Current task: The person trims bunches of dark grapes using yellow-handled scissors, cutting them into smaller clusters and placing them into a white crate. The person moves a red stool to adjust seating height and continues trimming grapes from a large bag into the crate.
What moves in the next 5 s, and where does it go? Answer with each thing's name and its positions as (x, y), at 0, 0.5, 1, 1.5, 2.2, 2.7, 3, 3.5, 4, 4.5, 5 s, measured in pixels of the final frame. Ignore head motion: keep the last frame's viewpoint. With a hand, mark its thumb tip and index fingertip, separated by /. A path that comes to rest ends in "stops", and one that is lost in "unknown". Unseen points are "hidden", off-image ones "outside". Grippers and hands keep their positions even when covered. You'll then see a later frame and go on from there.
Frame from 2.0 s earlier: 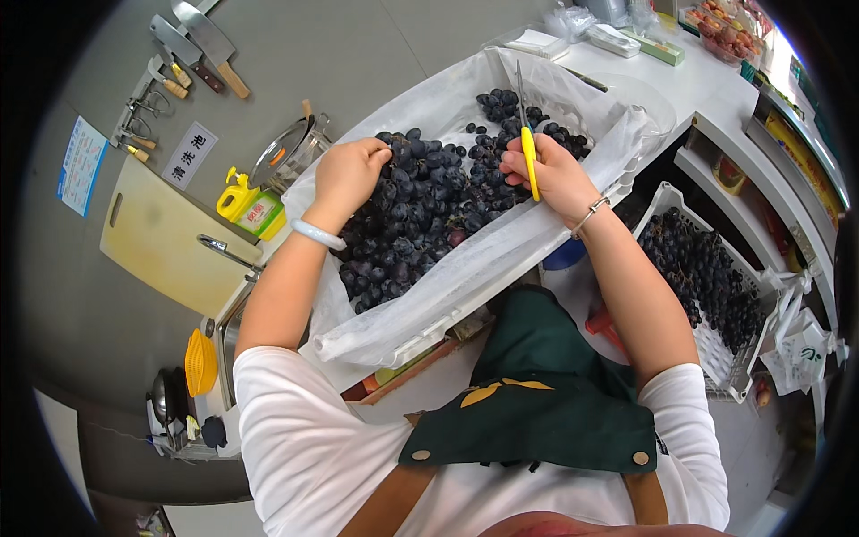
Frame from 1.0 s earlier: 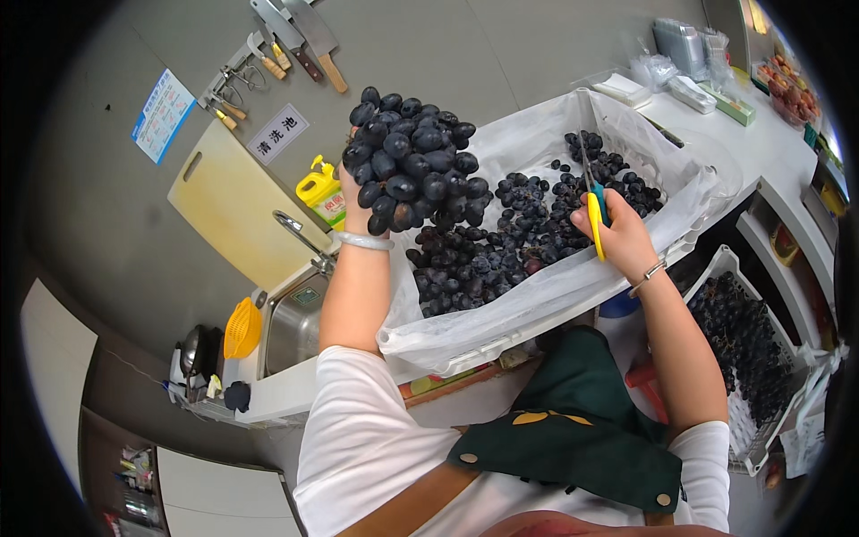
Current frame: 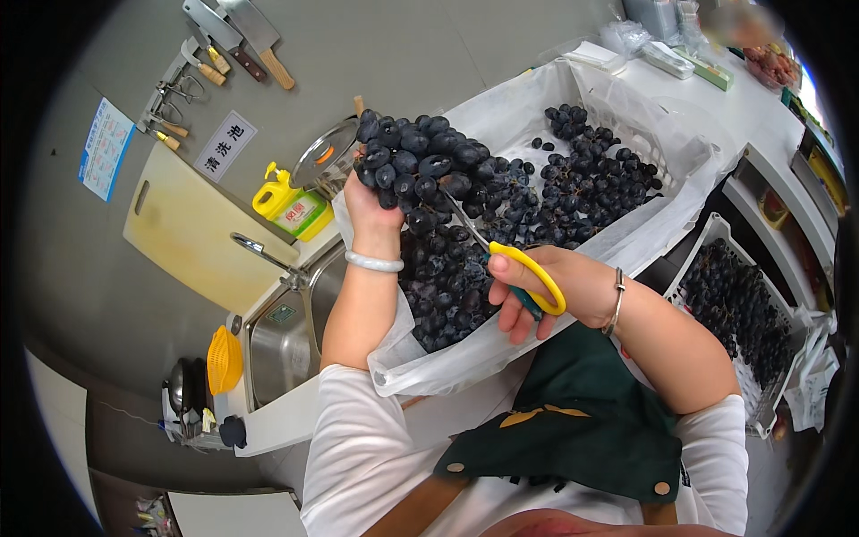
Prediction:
bunch of dark grapes: (420, 162) (421, 168) (412, 167) (410, 166) (409, 168) (413, 170) (397, 173) hidden hidden hidden hidden
yellow-handled scissors: (494, 250) (480, 259) (482, 239) (475, 236) (480, 235) (481, 227) (511, 217) (504, 212) (482, 196) (516, 175) (508, 229)
left hand: (364, 148)/(385, 130) (365, 152)/(386, 136) (359, 158)/(373, 141) (356, 159)/(376, 140) (351, 159)/(372, 141) (353, 159)/(373, 141) (339, 154)/(368, 135) unknown
right hand: (490, 253)/(508, 306) (473, 283)/(499, 315) (476, 267)/(520, 289) (473, 266)/(511, 276) (487, 266)/(522, 258) (490, 255)/(526, 258) (506, 236)/(530, 276) (485, 255)/(505, 244) (464, 245)/(467, 231) (492, 217)/(501, 211) (516, 230)/(526, 288)

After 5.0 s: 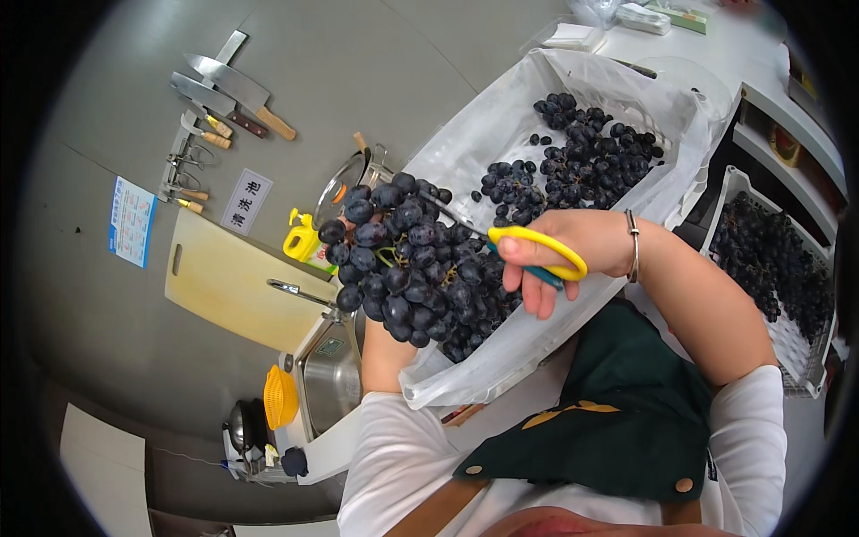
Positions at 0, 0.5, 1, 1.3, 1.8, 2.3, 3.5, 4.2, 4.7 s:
bunch of dark grapes: hidden hidden hidden hidden (426, 242) (425, 249) (447, 240) (447, 234) (427, 234)
yellow-handled scissors: (494, 238) (486, 239) (501, 197) (501, 162) (494, 133) (496, 139) (501, 190) (495, 186) (540, 171)
right hand: (495, 238)/(528, 289) (487, 242)/(531, 296) (495, 203)/(526, 258) (484, 189)/(489, 208) (472, 166)/(469, 172) (470, 179)/(476, 177) (533, 203)/(565, 167) (545, 181)/(556, 168) (579, 178)/(594, 155)

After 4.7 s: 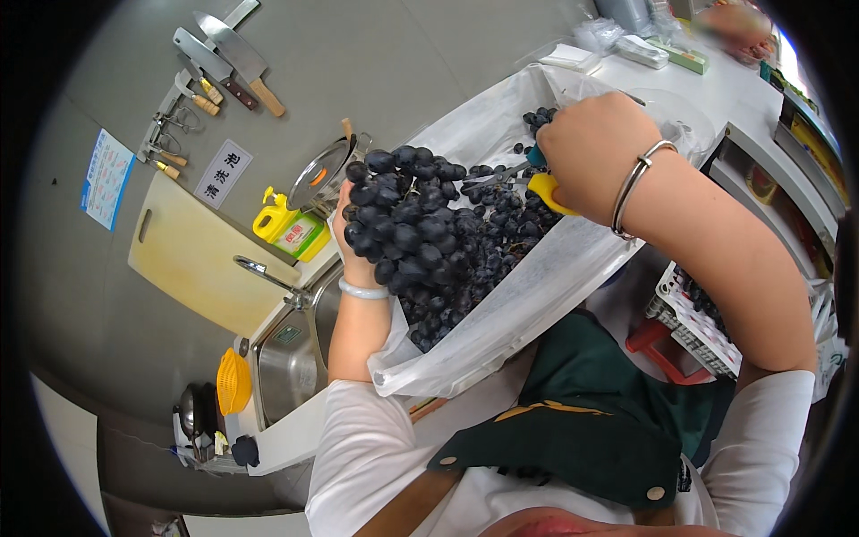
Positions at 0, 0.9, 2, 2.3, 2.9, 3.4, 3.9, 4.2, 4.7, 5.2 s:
bunch of dark grapes: (409, 222) (400, 231) (463, 226) (465, 230) (427, 204) (400, 201) (391, 196) (375, 193) (370, 180) (368, 168)
yellow-handled scissors: (533, 172) (485, 131) (508, 142) (506, 141) (524, 124) (518, 175) (512, 195) (537, 192) (509, 114) (452, 128)
left hand: (353, 180)/(378, 170) (354, 183)/(405, 163) (416, 183)/(444, 185) (414, 188)/(443, 191) (375, 182)/(403, 166) (350, 184)/(376, 153) (343, 183)/(367, 153) (318, 183)/(342, 154) (294, 156)/(326, 119) (307, 141)/(342, 108)
right hand: (568, 183)/(585, 164) (466, 170)/(475, 173) (479, 185)/(494, 177) (478, 186)/(491, 176) (511, 164)/(511, 164) (513, 203)/(519, 201) (509, 226)/(523, 225) (530, 224)/(542, 222) (486, 160)/(478, 158) (435, 183)/(438, 184)

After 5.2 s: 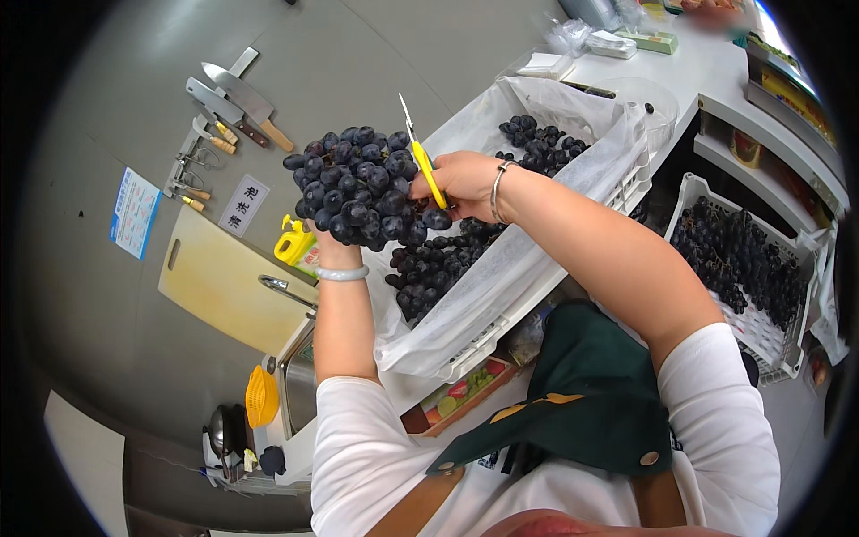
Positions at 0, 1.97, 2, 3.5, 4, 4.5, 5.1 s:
bunch of dark grapes: (360, 187) (356, 213) (357, 214) (353, 223) stops
yellow-handled scissors: (416, 146) (441, 226) (442, 226) (441, 233) stops
left hand: (310, 170)/(334, 142) (326, 200)/(346, 175) (327, 200)/(346, 174) (378, 209)/(365, 182) (380, 212)/(367, 184) (380, 212)/(370, 185) (382, 213)/(378, 191)
right hand: (408, 190)/(412, 192) (435, 256)/(491, 247) (434, 255)/(492, 248) (426, 264)/(494, 258) (434, 265)/(498, 252) (430, 265)/(494, 256) (429, 268)/(494, 259)

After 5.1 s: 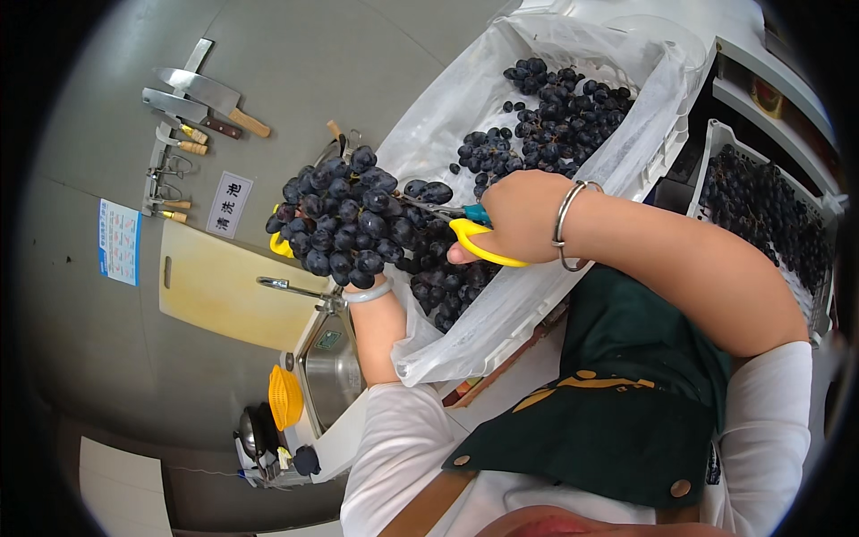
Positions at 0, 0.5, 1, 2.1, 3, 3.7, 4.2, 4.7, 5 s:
bunch of dark grapes: (346, 217) (347, 219) (332, 221) (371, 197) (383, 199) (390, 200) (392, 201) (397, 202) (380, 206)
yellow-handled scissors: (459, 216) (455, 215) (479, 160) (443, 108) (456, 125) (438, 126) (449, 126) (452, 126) (484, 119)
left hand: (379, 193)/(370, 167) (379, 192)/(371, 170) (374, 197)/(356, 177) (334, 179)/(363, 150) (330, 191)/(353, 163) (344, 189)/(364, 162) (341, 190)/(364, 163) (343, 192)/(360, 166) (328, 198)/(351, 166)
right hand: (450, 261)/(529, 238) (449, 258)/(521, 235) (463, 191)/(496, 219) (420, 144)/(420, 157) (456, 163)/(462, 141) (441, 183)/(449, 176) (442, 161)/(452, 175) (459, 182)/(459, 170) (485, 157)/(503, 150)

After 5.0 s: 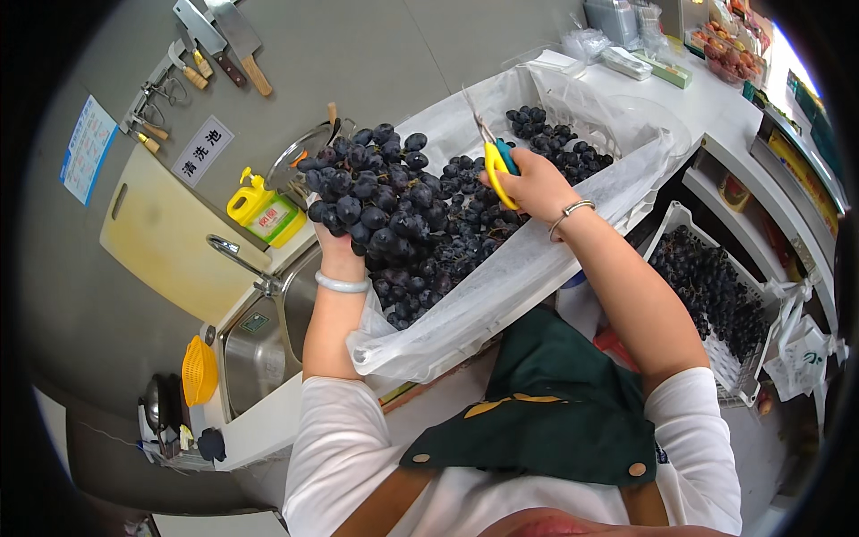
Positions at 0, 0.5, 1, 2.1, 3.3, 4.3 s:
bunch of dark grapes: (373, 192) (389, 201) (406, 216) (409, 217) (589, 70) (780, 281)
yellow-handled scissors: (491, 145) (471, 145) (497, 168) (477, 185) (691, 186) (794, 348)
left hand: (327, 169)/(359, 146) (329, 177)/(351, 156) (350, 178)/(374, 163) (359, 181)/(378, 163) outside (778, 214)/(794, 223)
right hand: (482, 178)/(497, 177) (450, 186)/(460, 185) (487, 199)/(502, 201) (496, 205)/(515, 189) (700, 188)/(657, 204) (792, 331)/(796, 309)

